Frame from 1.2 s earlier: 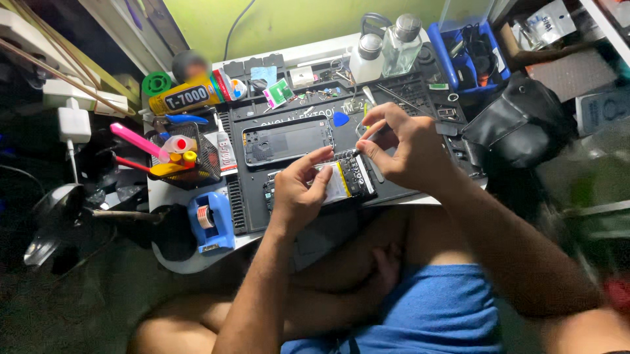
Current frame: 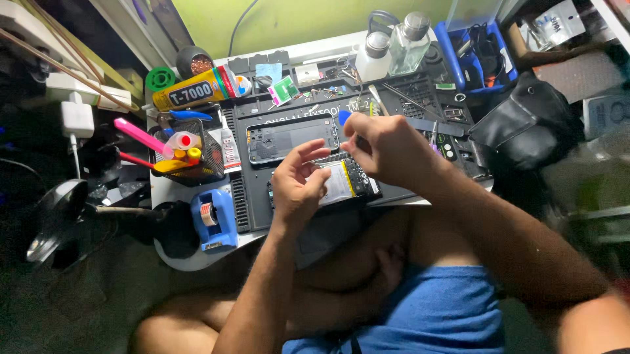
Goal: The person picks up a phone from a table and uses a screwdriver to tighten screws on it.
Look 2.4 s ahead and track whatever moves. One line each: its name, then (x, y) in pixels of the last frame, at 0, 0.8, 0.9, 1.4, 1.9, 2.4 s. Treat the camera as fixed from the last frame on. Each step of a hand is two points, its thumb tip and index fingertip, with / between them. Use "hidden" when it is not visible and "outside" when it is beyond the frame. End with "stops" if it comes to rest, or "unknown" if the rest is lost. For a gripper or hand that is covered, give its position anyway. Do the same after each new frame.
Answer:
black phone back housing: (292, 139) (312, 135) (316, 134) stops
left hand: (328, 169)/(323, 141) (304, 148)/(308, 147) (307, 147)/(310, 146) stops
right hand: (349, 143)/(347, 136) (344, 148)/(344, 134) (341, 145)/(342, 131) (342, 147)/(344, 135) (338, 148)/(331, 133) (345, 145)/(346, 132)

